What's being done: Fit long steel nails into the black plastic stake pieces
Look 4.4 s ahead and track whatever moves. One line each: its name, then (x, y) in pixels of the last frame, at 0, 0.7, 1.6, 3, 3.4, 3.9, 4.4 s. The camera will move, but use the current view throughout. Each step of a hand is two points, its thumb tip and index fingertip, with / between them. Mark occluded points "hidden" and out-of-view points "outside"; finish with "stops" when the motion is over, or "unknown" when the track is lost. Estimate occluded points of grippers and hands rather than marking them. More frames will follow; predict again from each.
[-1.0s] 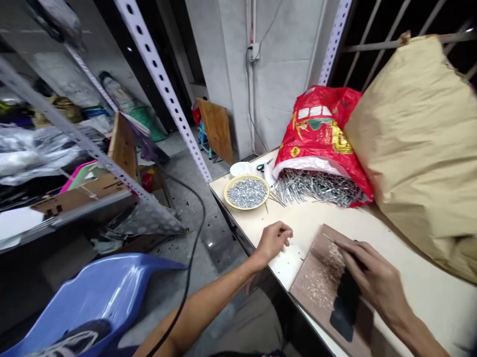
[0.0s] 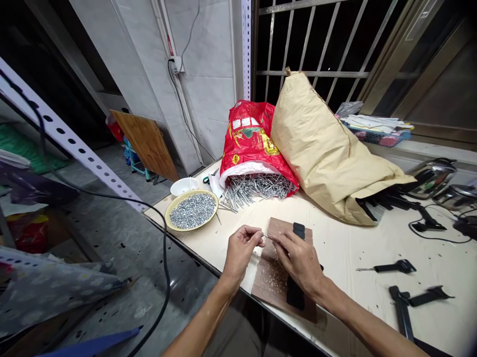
black plastic stake with nail: (297, 252) (315, 258) (309, 257) (314, 247) (339, 242) (342, 235) (336, 249)
left hand: (264, 233)/(261, 232) (276, 239)/(274, 238) (283, 238)/(279, 238) (280, 231)/(277, 233) (287, 241)/(282, 228) (283, 244)/(282, 235) (283, 243)/(282, 234)
right hand: (279, 244)/(270, 237) (287, 247)/(285, 247) (292, 247)/(288, 250) (290, 241)/(288, 238) (318, 230)/(315, 231) (321, 242)/(320, 247) (316, 248)/(312, 253)

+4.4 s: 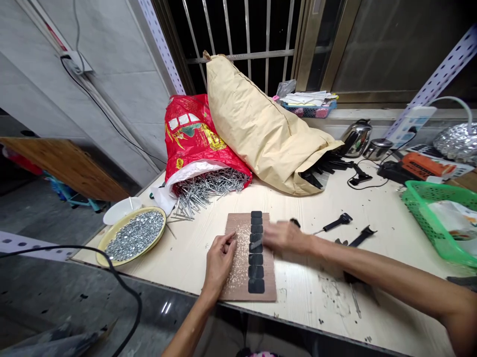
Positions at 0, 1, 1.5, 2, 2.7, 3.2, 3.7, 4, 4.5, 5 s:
black plastic stake with nail: (285, 229) (312, 241) (358, 272) (368, 279) (327, 233) outside hidden hidden hidden hidden
black plastic stake with nail: (338, 222) (338, 222) (338, 222) (338, 222) (329, 211) outside hidden hidden hidden hidden
black plastic stake with nail: (361, 237) (361, 237) (361, 237) (361, 237) (344, 217) outside hidden hidden hidden hidden
black plastic stake with nail: (347, 270) (347, 270) (347, 270) (378, 288) (325, 240) outside hidden hidden hidden hidden
black plastic stake with nail: (382, 281) (382, 281) (382, 281) (420, 288) (362, 234) outside hidden hidden hidden hidden
right hand: (267, 234)/(267, 240) (301, 234)/(298, 233) (341, 254)/(350, 254) (379, 284)/(366, 272) (332, 231)/(327, 230) outside outside (350, 203)/(344, 204) (291, 156)/(293, 152) (306, 163)/(307, 165)

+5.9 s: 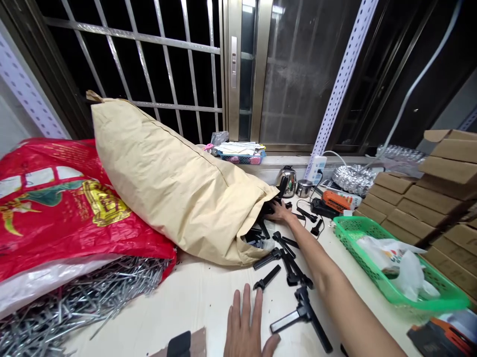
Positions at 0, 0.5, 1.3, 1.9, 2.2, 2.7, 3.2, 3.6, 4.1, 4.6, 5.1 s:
bundle of black plastic stakes: (292, 305) (292, 305) (292, 305) (292, 305) (292, 305) (294, 333) (292, 317) outside outside outside outside
pile of black plastic stakes: (283, 253) (287, 259) (296, 279) stops
black plastic stake: (306, 213) (306, 213) (310, 211) (308, 237) (308, 237) (314, 245) stops
left hand: (262, 328)/(258, 293) (264, 326)/(264, 295) (262, 324)/(263, 294) (265, 323)/(266, 298) (271, 330)/(270, 303) (273, 354)/(278, 313) (306, 338)/(304, 332) outside outside outside outside
right hand: (265, 212)/(268, 200) (280, 238)/(280, 231) (311, 212)/(315, 209) (314, 243)/(310, 239) (313, 250)/(310, 248) (321, 335)/(328, 344) (348, 355)/(346, 346) outside outside outside (313, 314)/(300, 293)

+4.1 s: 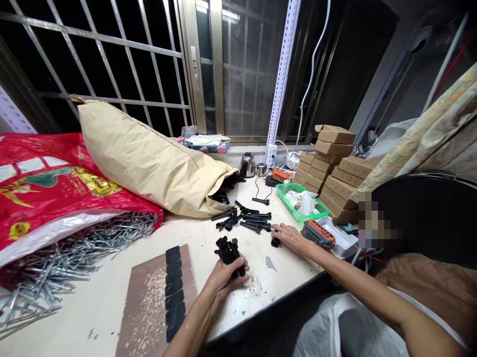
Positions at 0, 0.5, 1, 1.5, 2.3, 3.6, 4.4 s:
bundle of black plastic stakes: (230, 254) (226, 252) (185, 271) (105, 297) (61, 318) (35, 333) (63, 319)
long steel nail: hidden hidden hidden hidden (109, 248) (68, 343) hidden
long steel nail: hidden hidden hidden hidden hidden (102, 262) (31, 290)
left hand: (246, 257)/(242, 255) (244, 258)/(239, 256) (204, 264)/(199, 268) (130, 287)/(138, 278) (87, 302)/(86, 300) (61, 320)/(62, 315) (84, 317)/(72, 323)
right hand: (279, 237)/(275, 240) (243, 249)/(240, 252) (246, 225)/(241, 219) (141, 286)/(140, 287) (111, 236)/(117, 227) (113, 257)/(115, 260) (39, 289)/(35, 279)

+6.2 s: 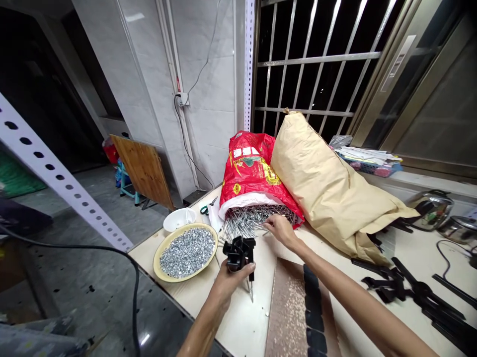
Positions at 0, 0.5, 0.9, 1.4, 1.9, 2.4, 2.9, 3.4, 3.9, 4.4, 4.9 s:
bundle of black plastic stakes: (239, 253) (237, 250) (243, 250) (257, 254) (258, 254) (258, 252) (261, 257) (259, 255) (244, 253) (241, 252) (231, 252)
long steel nail: hidden hidden hidden hidden (279, 220) (269, 237) (266, 233) (258, 238) hidden hidden hidden
left hand: (255, 266)/(250, 259) (253, 263)/(247, 258) (260, 265)/(255, 262) (269, 271)/(262, 265) (265, 271)/(262, 263) (259, 271)/(259, 260) (269, 275)/(262, 270) (265, 273)/(260, 267) (254, 269)/(247, 270) (251, 267)/(243, 268) (244, 263)/(236, 264)
right hand: (267, 224)/(266, 228) (266, 224)/(264, 226) (276, 221)/(272, 214) (263, 229)/(263, 218) (276, 218)/(270, 201) (271, 240)/(269, 244) (272, 223)/(268, 210) (261, 239)/(258, 235) (251, 221)/(250, 221) (238, 218)/(240, 217) unknown

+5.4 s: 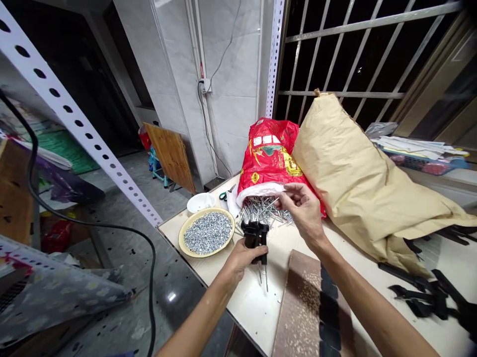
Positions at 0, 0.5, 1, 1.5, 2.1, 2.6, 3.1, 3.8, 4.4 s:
bundle of black plastic stakes: (255, 235) (268, 229) (291, 220) (295, 213) (279, 208) (270, 205) (271, 212) (276, 212) (318, 221)
small bunch of black plastic stakes: hidden hidden hidden hidden (323, 217) (333, 223) (334, 227) (341, 226) (320, 222)
long steel nail: (274, 202) (280, 216) hidden hidden hidden hidden hidden hidden hidden
left hand: (269, 248)/(262, 245) (285, 246)/(278, 238) (302, 225)/(293, 220) (307, 218)/(301, 215) (298, 213)/(290, 215) (292, 213)/(286, 219) (289, 210)/(282, 215) (298, 219)/(292, 222) (315, 235)/(317, 231)
right hand: (284, 194)/(285, 191) (287, 215)/(283, 206) (301, 219)/(294, 216) (304, 220)/(305, 209) (318, 216)/(311, 216) (320, 221)/(317, 221) (322, 223)/(319, 221) (329, 224)/(324, 223) (338, 221)/(316, 220)

